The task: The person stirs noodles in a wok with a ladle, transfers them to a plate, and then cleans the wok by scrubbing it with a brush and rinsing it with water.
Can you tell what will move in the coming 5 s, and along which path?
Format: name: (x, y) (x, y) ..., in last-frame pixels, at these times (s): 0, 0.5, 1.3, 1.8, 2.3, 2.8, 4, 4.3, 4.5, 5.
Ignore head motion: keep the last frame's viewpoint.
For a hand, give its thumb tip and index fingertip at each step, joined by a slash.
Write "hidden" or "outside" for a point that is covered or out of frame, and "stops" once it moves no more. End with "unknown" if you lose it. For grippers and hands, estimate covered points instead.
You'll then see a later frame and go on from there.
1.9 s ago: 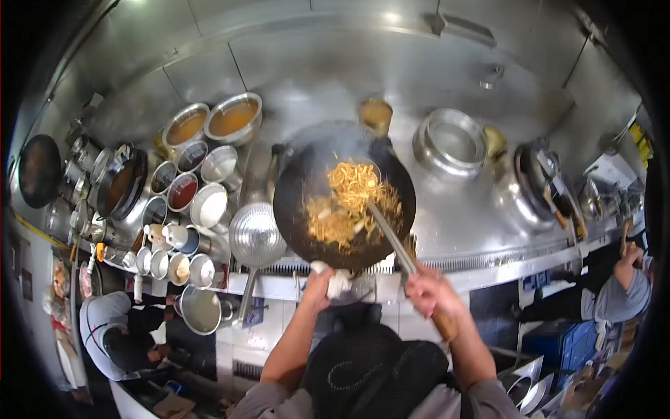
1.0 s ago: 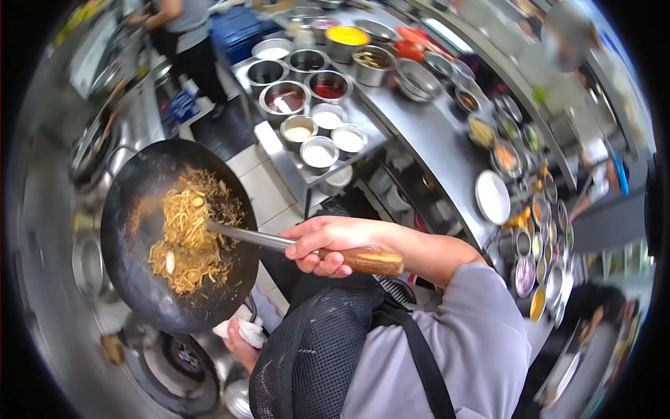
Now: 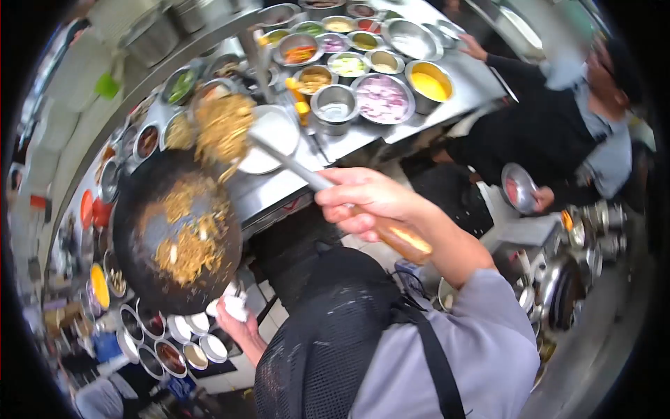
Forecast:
black wok: (176, 231) (172, 221) (167, 228) (162, 222) (165, 198) (160, 192) (153, 184) (154, 187) (156, 184) (150, 188)
steel ladle with wooden handle: (312, 178) (318, 160) (315, 188) (311, 176) (214, 212) (307, 141) (305, 116) (275, 122) (191, 163) (309, 118)
white cloth: (232, 306) (232, 307) (232, 324) (226, 313) (227, 284) (229, 261) (223, 257) (225, 257) (227, 258) (221, 264)
stir-fried noodles: (204, 194) (189, 232) (184, 240) (182, 236) (185, 216) (217, 165) (254, 157) (257, 146) stops
left hand: (218, 297)/(221, 294) (218, 296)/(218, 292) (213, 312)/(216, 309) (211, 301)/(209, 301) (215, 276)/(203, 269) (219, 253)/(203, 248) (207, 249)/(198, 248) (213, 249)/(195, 246) (208, 248)/(197, 248) (208, 256)/(187, 253)
right hand: (323, 198)/(312, 191) (341, 192)/(335, 168) (347, 227)/(338, 199) (343, 222)/(337, 193) (262, 219)/(239, 193) (371, 131)/(333, 127) (370, 107)/(332, 99) (344, 121)/(314, 108) (249, 171)/(221, 152) (379, 102)/(344, 96)

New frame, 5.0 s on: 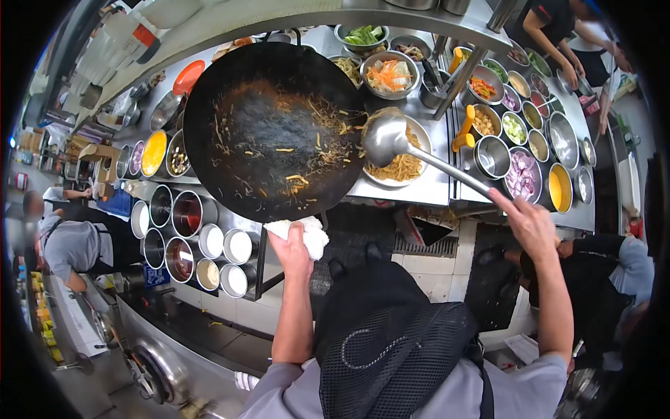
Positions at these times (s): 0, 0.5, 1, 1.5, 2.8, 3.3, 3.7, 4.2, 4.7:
black wok: (275, 132) (276, 128) (280, 127) (278, 130) (230, 279) outside outside stops
steel ladle with wooden handle: (455, 174) (359, 191) (401, 153) (481, 175) (284, 275) (223, 371) outside outside outside
white cloth: (306, 236) (305, 232) (300, 243) (292, 238) (275, 377) outside outside outside outside
left hand: (299, 223)/(283, 207) (297, 220)/(282, 207) (291, 225)/(288, 221) (293, 224)/(284, 211) (263, 366)/(268, 363) outside outside outside outside
right hand: (514, 211)/(494, 186) (422, 225)/(404, 204) (445, 198)/(432, 169) (530, 218)/(519, 191) (360, 287)/(339, 273) (261, 370)/(236, 364) outside outside outside

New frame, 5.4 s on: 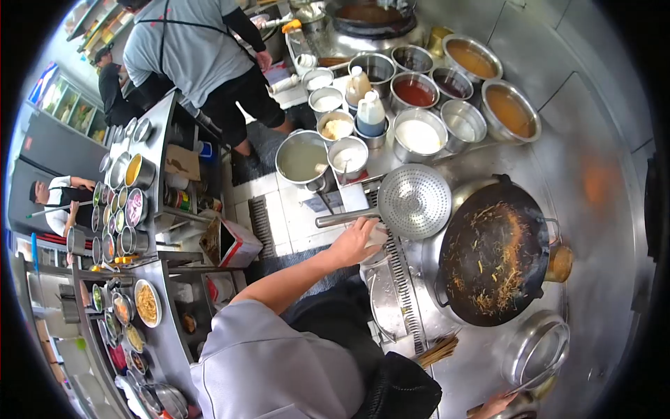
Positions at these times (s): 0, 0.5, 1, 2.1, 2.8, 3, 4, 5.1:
steel ladle with wooden handle: (526, 384) (519, 398) (522, 384) (572, 400) hidden outside outside (531, 382)
left hand: (378, 246)/(377, 217) (483, 283)/(493, 260) (531, 298)/(526, 293) (454, 304)/(452, 300) (454, 307)/(455, 302) (454, 312)/(459, 303) (509, 286)/(513, 277) (454, 294)/(458, 288)
right hand: (510, 386)/(521, 385) (515, 407)/(509, 410) (502, 413)/(506, 401) (567, 398)/(570, 399) outside outside outside (527, 382)/(526, 380)

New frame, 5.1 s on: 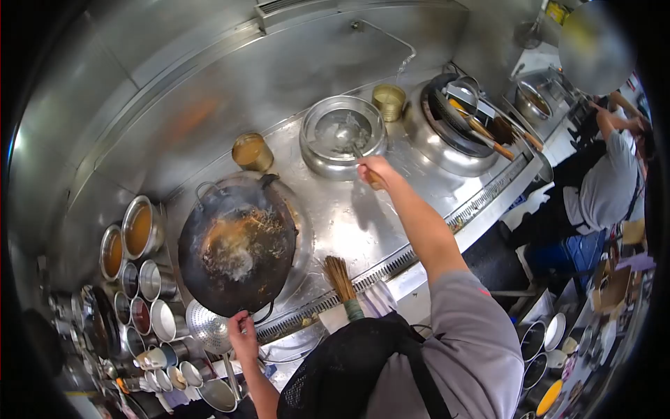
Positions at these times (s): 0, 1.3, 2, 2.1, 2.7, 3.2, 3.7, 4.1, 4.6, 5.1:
steel ladle with wooden handle: (360, 157) (197, 332) (201, 334) (200, 335) (199, 334) (191, 335) (189, 335) (220, 321) (230, 327) (221, 311)
bamboo wok brush: (343, 287) (346, 275) (241, 248) (237, 246) (245, 239) (228, 226) (245, 233) (245, 258) (235, 267) (225, 173)
left hand: (248, 315)/(244, 310) (191, 361)/(183, 359) (178, 364)/(176, 362) (178, 365)/(178, 364) (178, 366)/(178, 365) (185, 364)/(184, 365) (186, 362)/(184, 364) (231, 361)/(221, 351) (234, 365)/(243, 355) (248, 359)/(249, 350)
right hand: (361, 163)/(359, 166) (335, 299)/(333, 274) (248, 269)/(236, 256) (244, 272)/(231, 258) (240, 265)/(239, 248) (233, 248)/(219, 230) (253, 251)/(240, 235) (241, 280)/(244, 268) (247, 278)/(231, 262) (224, 213)/(229, 183)

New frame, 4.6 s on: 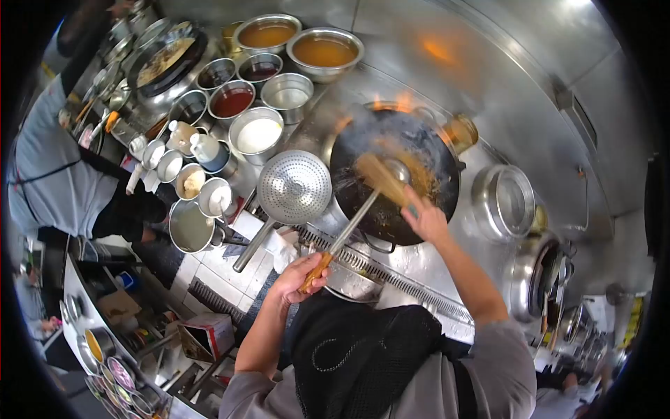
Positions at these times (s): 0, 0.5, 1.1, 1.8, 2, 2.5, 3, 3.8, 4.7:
steel ladle with wooden handle: (354, 222) (361, 202) (370, 218) (416, 240) (447, 266) (426, 295) (431, 281) stops
white cloth: (283, 251) (283, 251) (283, 251) (283, 251) (283, 251) (283, 251) (290, 250) (375, 251) (363, 244)
bamboo wok brush: (387, 183) (483, 142) (406, 178) (519, 239) (580, 234) (480, 250) (398, 203) (383, 215) (408, 210)
left hand: (318, 253)/(332, 254) (334, 262)/(333, 252) (336, 261)/(345, 252) (337, 285)/(347, 262) (360, 310)/(375, 285) (385, 329)/(390, 314) (288, 258)/(280, 245) (379, 241)/(375, 230) (365, 239)/(363, 223)
right hand: (407, 209)/(412, 185) (469, 166)/(487, 156) (411, 211)/(420, 185) (537, 263)/(535, 233) (566, 273)/(587, 252) (482, 284)/(493, 269) (409, 223)/(419, 212) (397, 219)/(395, 217) (417, 229)/(431, 213)

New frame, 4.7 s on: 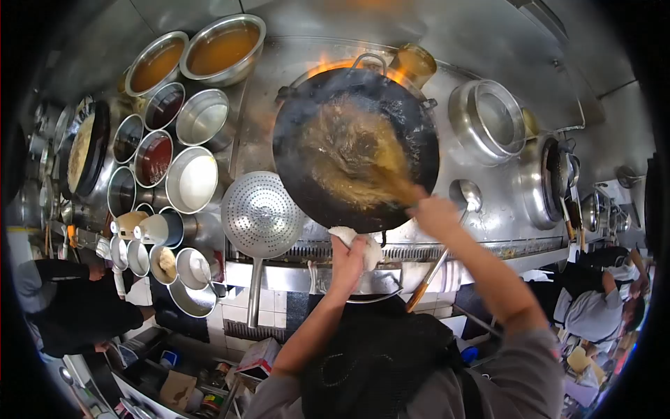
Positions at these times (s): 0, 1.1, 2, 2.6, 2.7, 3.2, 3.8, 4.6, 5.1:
white cloth: (360, 246) (360, 246) (360, 245) (360, 245) (361, 246) (360, 245) (344, 235) (363, 245) (360, 246)
bamboo wok brush: (393, 183) (408, 182) (382, 181) (357, 202) (380, 217) (337, 169) (324, 127) (423, 150) (400, 180)
right hand: (410, 201)/(418, 176) (432, 193)/(428, 173) (408, 196)/(403, 173) (380, 215)/(376, 197) (413, 230)/(406, 211) (347, 187)/(352, 170) (314, 125)/(313, 132) (437, 163)/(434, 143) (418, 205)/(418, 176)

